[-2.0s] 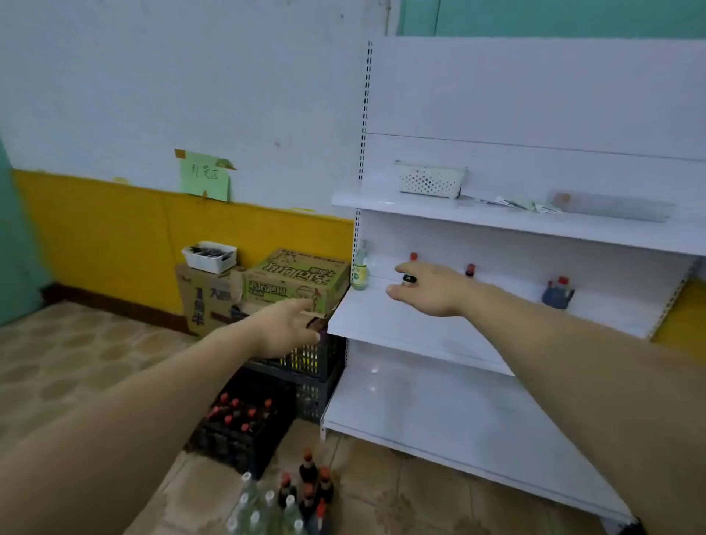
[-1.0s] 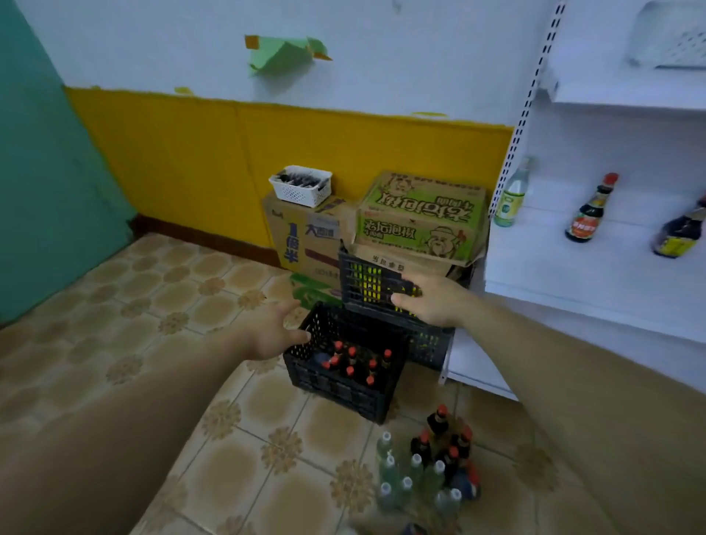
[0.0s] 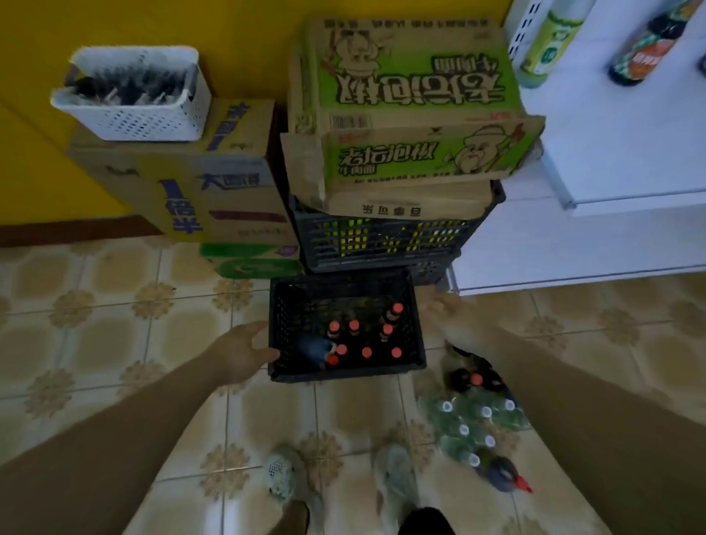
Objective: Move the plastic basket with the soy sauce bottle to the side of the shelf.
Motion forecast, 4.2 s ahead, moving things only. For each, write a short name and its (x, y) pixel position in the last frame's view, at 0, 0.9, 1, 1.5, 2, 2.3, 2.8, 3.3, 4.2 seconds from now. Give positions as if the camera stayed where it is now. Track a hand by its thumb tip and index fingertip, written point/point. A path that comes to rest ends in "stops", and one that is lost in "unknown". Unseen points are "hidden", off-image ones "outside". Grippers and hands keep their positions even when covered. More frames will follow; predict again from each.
black plastic basket: (345, 325) (341, 324) (341, 323) (344, 324) (345, 325) (345, 329) (319, 334) (348, 370) outside
large light soy sauce jug: (317, 350) (317, 347) (318, 347) (318, 346) (318, 347) (317, 350) (272, 359) (210, 425) outside
small soy sauce bottle with red label: (334, 331) (335, 331) (334, 331) (334, 331) (334, 331) (333, 334) (299, 343) (282, 419) outside
small soy sauce bottle with yellow label: (353, 330) (354, 331) (353, 331) (353, 330) (353, 330) (353, 333) (327, 346) (342, 443) outside
left hand: (280, 346)/(267, 317) (290, 343)/(279, 323) (290, 344)/(279, 323) (288, 343)/(279, 320) (286, 344)/(281, 324) (285, 346)/(280, 328) (225, 347)/(223, 317) (148, 346)/(173, 277) outside
right hand: (420, 303)/(429, 293) (398, 290)/(406, 281) (397, 292)/(406, 281) (398, 295)/(406, 282) (396, 295)/(406, 282) (396, 300)/(407, 286) (398, 308)/(417, 290) (537, 452)/(599, 419) unknown

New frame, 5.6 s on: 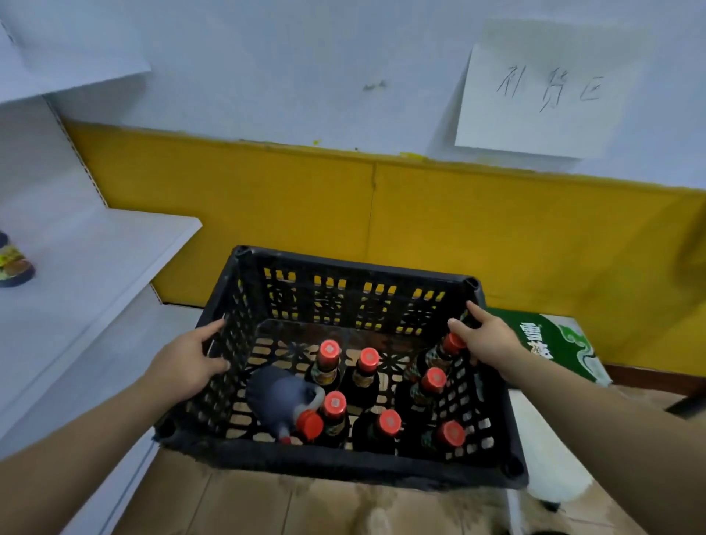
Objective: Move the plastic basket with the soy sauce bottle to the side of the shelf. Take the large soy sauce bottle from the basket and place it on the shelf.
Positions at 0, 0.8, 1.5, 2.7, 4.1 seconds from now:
black plastic basket: (347, 370) (315, 280) (288, 323) (297, 352) (301, 359)
large light soy sauce jug: (282, 402) (270, 277) (257, 308) (267, 348) (266, 355)
small soy sauce bottle with red label: (325, 370) (298, 277) (276, 312) (282, 348) (288, 351)
small soy sauce bottle with yellow label: (363, 378) (320, 277) (294, 317) (297, 349) (300, 351)
left hand: (228, 363)/(225, 318) (241, 256)/(238, 234) (233, 301)/(234, 287) (253, 341)/(247, 328) (265, 365)/(268, 347)
right hand: (448, 318)/(468, 301) (375, 241)/(392, 234) (337, 292)/(353, 289) (329, 329)/(343, 324) (273, 350)/(264, 347)

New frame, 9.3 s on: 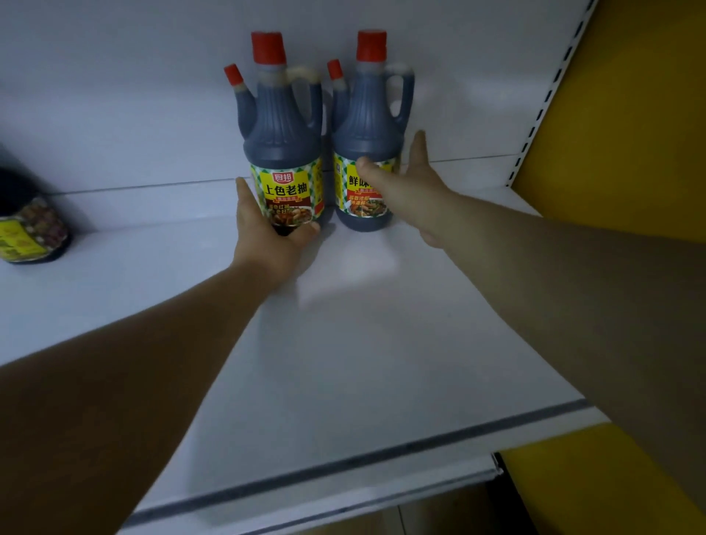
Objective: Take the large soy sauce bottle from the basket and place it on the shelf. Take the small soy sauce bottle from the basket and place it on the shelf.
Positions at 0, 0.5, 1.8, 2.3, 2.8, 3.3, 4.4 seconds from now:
large light soy sauce jug: (367, 141) (370, 165) stops
large dark soy sauce jug: (284, 146) (292, 172) stops
left hand: (312, 220)/(241, 176) outside/(510, 399) outside outside unknown
right hand: (358, 161)/(418, 130) (562, 402)/(613, 334) outside outside unknown

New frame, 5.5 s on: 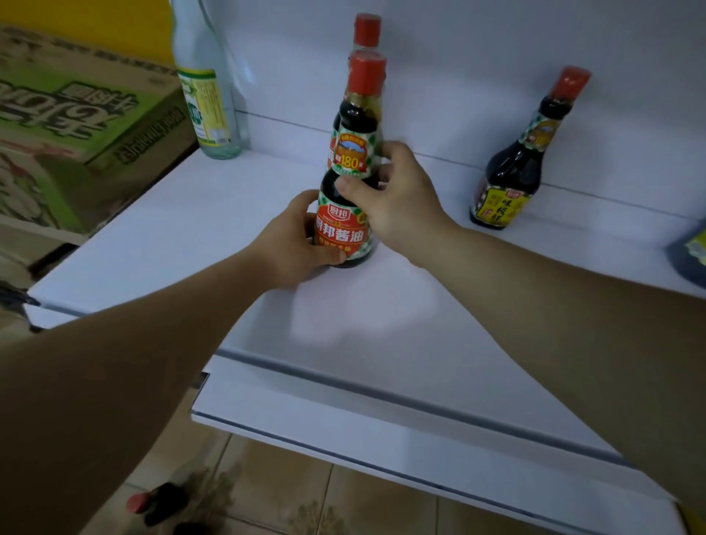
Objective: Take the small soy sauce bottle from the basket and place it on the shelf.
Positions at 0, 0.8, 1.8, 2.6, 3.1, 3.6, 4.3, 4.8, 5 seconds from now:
small soy sauce bottle with red label: (351, 182) (347, 152) (342, 159) stops
left hand: (344, 255)/(334, 197) (333, 210)/(325, 189) (358, 243)/(327, 198) outside outside outside unknown
right hand: (337, 176)/(357, 146) (334, 136)/(356, 129) (425, 189)/(451, 181) outside outside outside unknown

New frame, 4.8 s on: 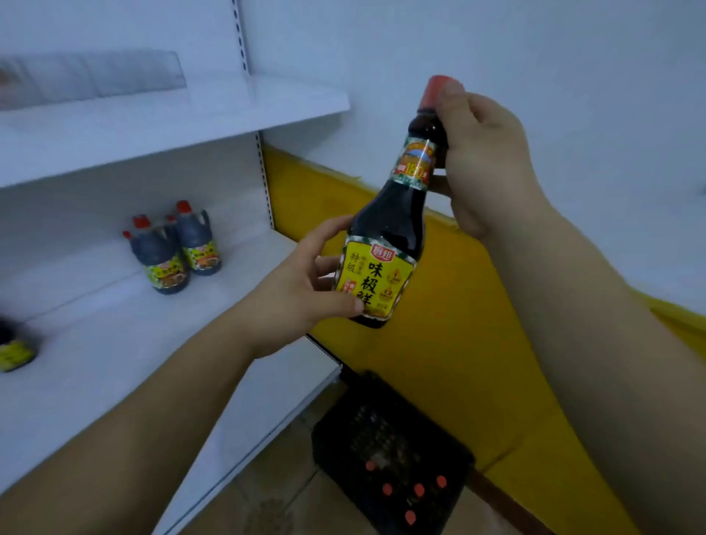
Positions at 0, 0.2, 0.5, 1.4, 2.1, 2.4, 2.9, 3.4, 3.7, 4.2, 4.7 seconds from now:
small soy sauce bottle with yellow label: (392, 226) (376, 194) (181, 289) outside (31, 363) (25, 347) (23, 331) (23, 324) (19, 324) (8, 339) hidden
left hand: (366, 315)/(360, 220) (354, 309)/(325, 199) (208, 392)/(140, 299) outside (56, 418)/(31, 402) (54, 419)/(31, 402) (53, 418)/(29, 401) (54, 417)/(30, 400) (53, 418)/(30, 402) (97, 407)/(78, 388) (288, 433)/(285, 400)
right hand: (435, 80)/(420, 117) outside/(369, 42) (122, 184)/(140, 197) outside (32, 355)/(36, 336) (20, 342)/(29, 323) (17, 325)/(26, 307) (17, 315)/(26, 294) (13, 317)/(24, 293) (109, 358)/(122, 331) (313, 385)/(328, 369)

